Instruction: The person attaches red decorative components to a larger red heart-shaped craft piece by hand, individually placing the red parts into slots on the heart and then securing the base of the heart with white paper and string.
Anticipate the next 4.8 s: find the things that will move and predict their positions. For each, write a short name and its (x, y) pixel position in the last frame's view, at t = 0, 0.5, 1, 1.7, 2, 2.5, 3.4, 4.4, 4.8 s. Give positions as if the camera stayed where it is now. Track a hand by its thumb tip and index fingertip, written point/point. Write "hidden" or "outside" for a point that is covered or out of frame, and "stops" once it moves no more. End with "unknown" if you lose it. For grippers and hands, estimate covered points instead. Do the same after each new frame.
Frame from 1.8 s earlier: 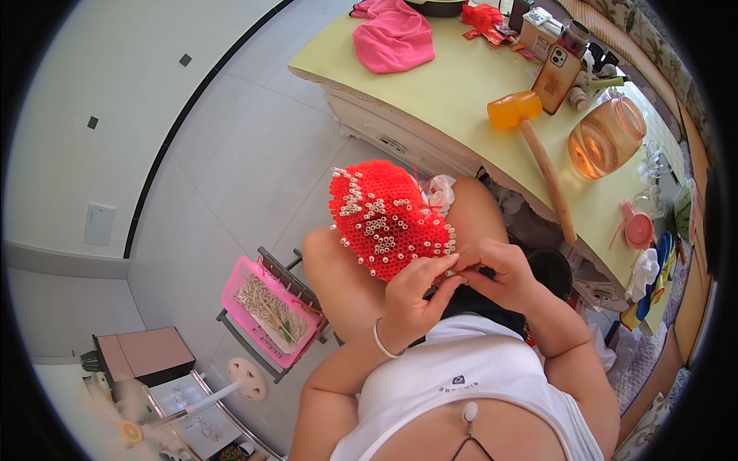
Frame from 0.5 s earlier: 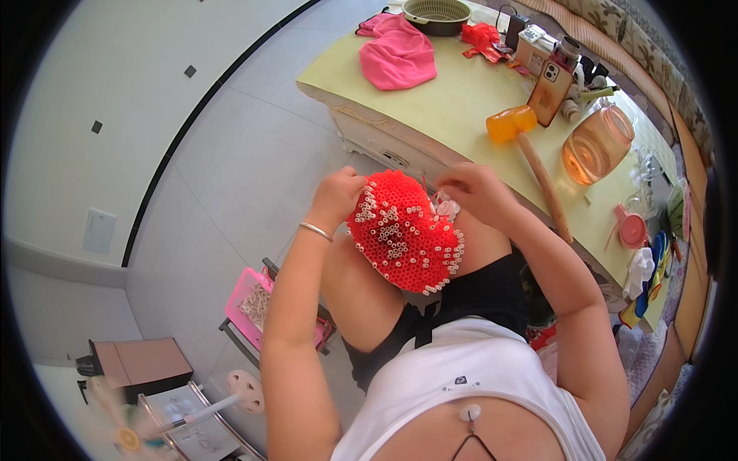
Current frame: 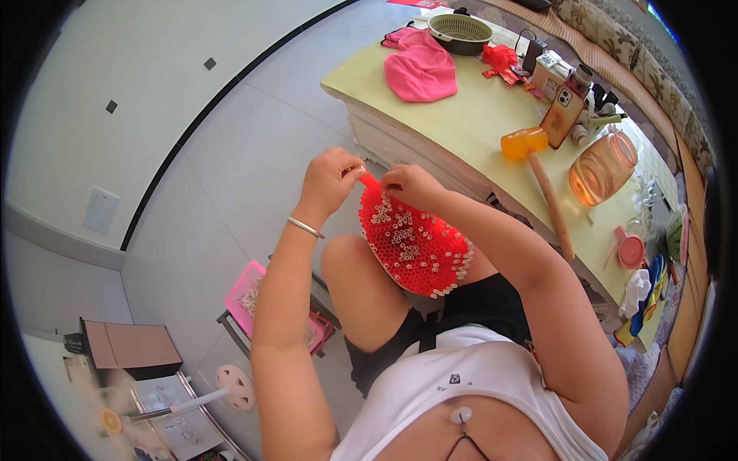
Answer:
bunch of red tubes with white tips: (369, 182) (362, 178) (363, 148) (366, 152) (343, 139) (354, 135) (354, 108) hidden hidden
left hand: (360, 169)/(358, 167) (367, 174)/(365, 164) (359, 137)/(357, 118) (348, 153)/(346, 141) (322, 157)/(319, 147) (348, 174)/(345, 143) (379, 193)/(370, 192) (390, 150)/(350, 94) (385, 199)/(374, 176)
right hand: (391, 192)/(386, 188) (350, 167)/(348, 158) (350, 167)/(353, 166) (358, 181)/(349, 169) (337, 170)/(331, 166) (337, 162)/(331, 153) (327, 122)/(326, 120) unknown

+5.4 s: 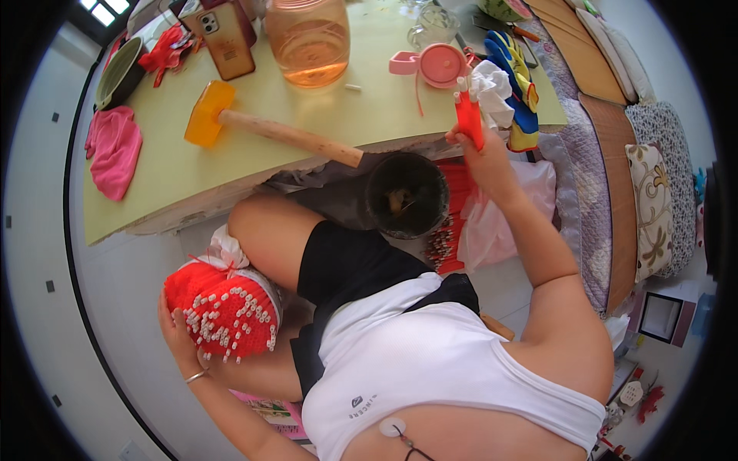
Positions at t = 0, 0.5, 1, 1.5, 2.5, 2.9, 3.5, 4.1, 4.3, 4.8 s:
large bundle of red tubes: (223, 309) (223, 311) (223, 313) (219, 311) (222, 325) stops
bunch of red tubes with white tips: (469, 129) (439, 208) (446, 247) hidden hidden hidden hidden hidden hidden hidden
left hand: (178, 306)/(165, 289) (177, 308)/(164, 290) (177, 310)/(164, 294) (176, 315)/(157, 304) (200, 316)/(200, 312) (164, 333)/(161, 327) (203, 330)/(196, 324) (192, 323)/(190, 318) (157, 346)/(153, 338) (195, 320)/(187, 317)
right hand: (457, 135)/(455, 128) (431, 201)/(433, 189) (455, 233)/(453, 228) (478, 220)/(479, 211) (216, 301)/(214, 297) (186, 326)/(169, 320) (186, 326)/(177, 323) (184, 324)/(178, 321) (186, 332)/(170, 321) (187, 332)/(182, 326)

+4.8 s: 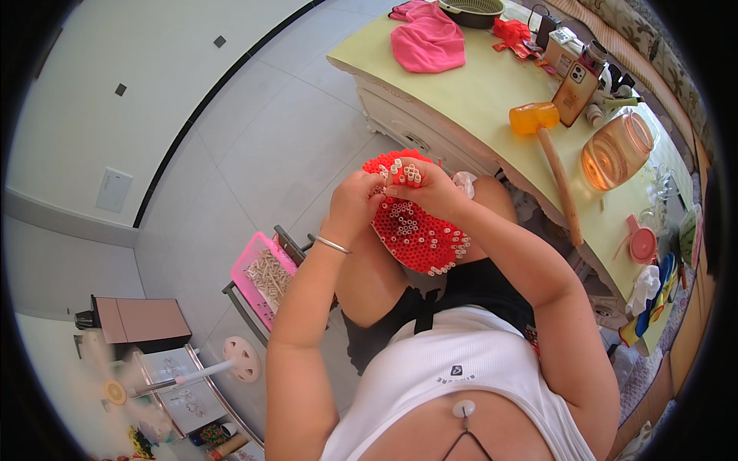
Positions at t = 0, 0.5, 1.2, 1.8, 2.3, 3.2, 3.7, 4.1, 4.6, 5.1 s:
large bundle of red tubes: (415, 219) (415, 219) (415, 219) (415, 219) (415, 219) (402, 225) (415, 212) (415, 211) (409, 212) (408, 213)
bunch of red tubes with white tips: (401, 175) (399, 173) (394, 174) (384, 181) (383, 185) (346, 100) (552, 84) (670, 266) (636, 313) (560, 327)
left hand: (383, 192)/(382, 183) (374, 188)/(382, 181) (366, 175)/(366, 168) (377, 192)/(371, 164) (380, 193)/(369, 156) (396, 203)/(369, 166) (392, 227)/(390, 212) (378, 226)/(380, 210) (364, 216)/(369, 197) (364, 216)/(368, 196)
right hand: (388, 191)/(391, 184) (387, 189)/(391, 180) (383, 185)/(381, 167) (379, 194)/(375, 180) (374, 201)/(370, 183) (303, 40)/(309, 19) unknown

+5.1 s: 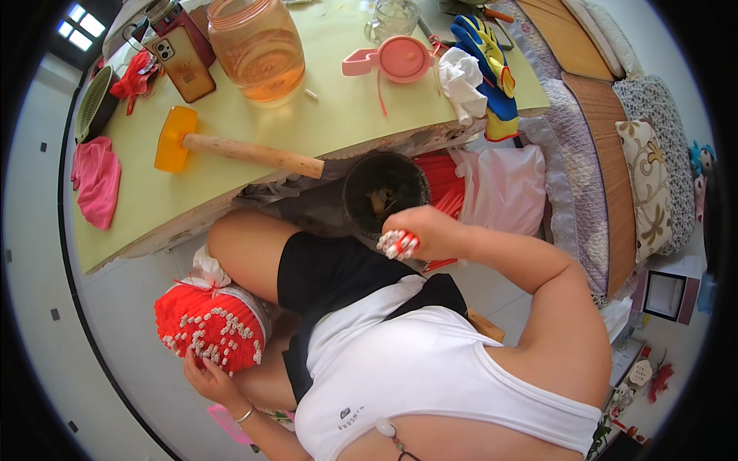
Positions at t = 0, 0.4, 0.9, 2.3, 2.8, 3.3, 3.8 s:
large bundle of red tubes: (212, 326) (211, 329) (212, 328) (212, 342) stops
bunch of red tubes with white tips: (413, 237) (410, 231) (444, 242) hidden hidden hidden hidden
bunch of red tubes with white tips: hidden hidden hidden hidden (150, 332) (156, 328) (142, 359)
left hand: (203, 359)/(188, 348) (203, 362)/(188, 351) (203, 362)/(187, 351) (194, 318)/(189, 315) (140, 343)/(128, 332) (183, 329)/(178, 326) (134, 381)/(129, 376)
right hand: (397, 251)/(389, 235) (390, 249)/(383, 237) (439, 242)/(425, 235) (216, 296)/(214, 290) (156, 349)/(153, 343) (162, 344)/(160, 341) (150, 372)/(129, 364)

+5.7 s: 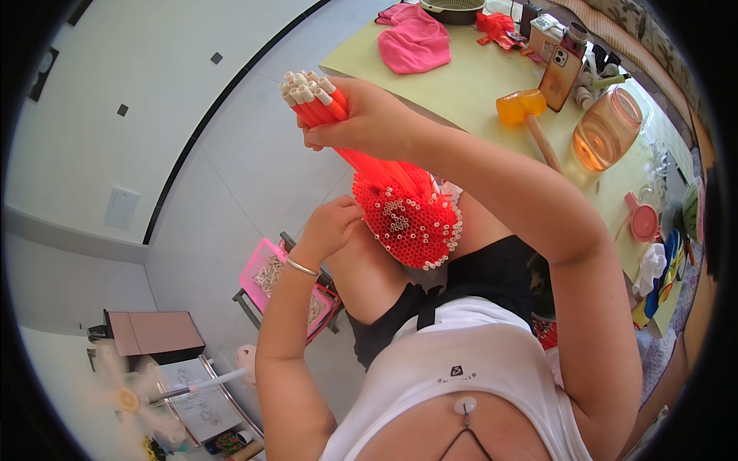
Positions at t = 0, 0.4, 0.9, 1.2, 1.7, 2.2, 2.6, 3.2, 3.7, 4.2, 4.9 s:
bunch of red tubes with white tips: (352, 141) (349, 143) (347, 148) (343, 138) (343, 164) outside hidden (630, 293) (579, 312) (547, 334) (528, 358)
left hand: (357, 218)/(361, 214) (362, 222)/(364, 219) (297, 152)/(292, 142) (291, 101)/(291, 95) (384, 241)/(358, 210) (374, 212)/(356, 191) (338, 208)/(323, 193) (334, 198)/(325, 181) (340, 205)/(335, 197) (334, 208)/(327, 201) (332, 212)/(326, 204)
right hand: (310, 135)/(306, 119) (312, 145)/(299, 119) (313, 166)/(302, 145) (318, 164)/(306, 141) (294, 156)/(287, 134) unknown

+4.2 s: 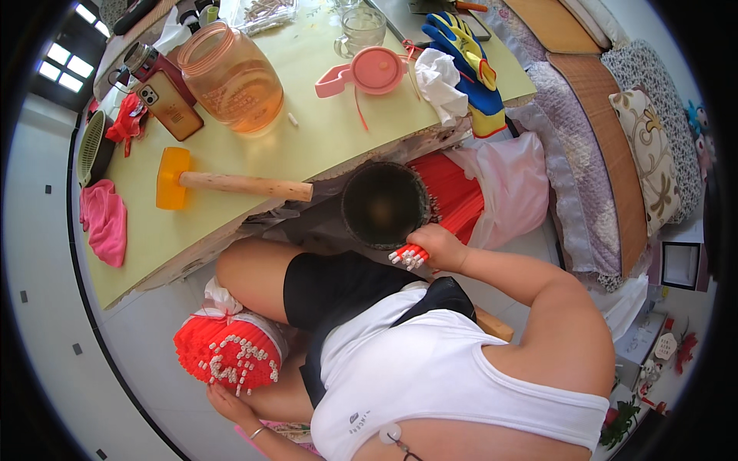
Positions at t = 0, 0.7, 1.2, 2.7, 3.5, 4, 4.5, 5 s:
bunch of red tubes with white tips: (436, 242) (461, 239) hidden hidden hidden hidden hidden hidden
left hand: (216, 383)/(211, 380) (219, 388)/(213, 383) (210, 380)/(197, 376) (218, 368)/(206, 365) (225, 364)/(204, 361) (229, 360)/(214, 356) stops
right hand: (417, 259)/(410, 246) (468, 222)/(468, 224) (444, 245)/(445, 239) (216, 360)/(212, 358) (221, 363)/(207, 363) (225, 354)/(217, 352) (218, 343)/(208, 347) (223, 349)/(217, 349)

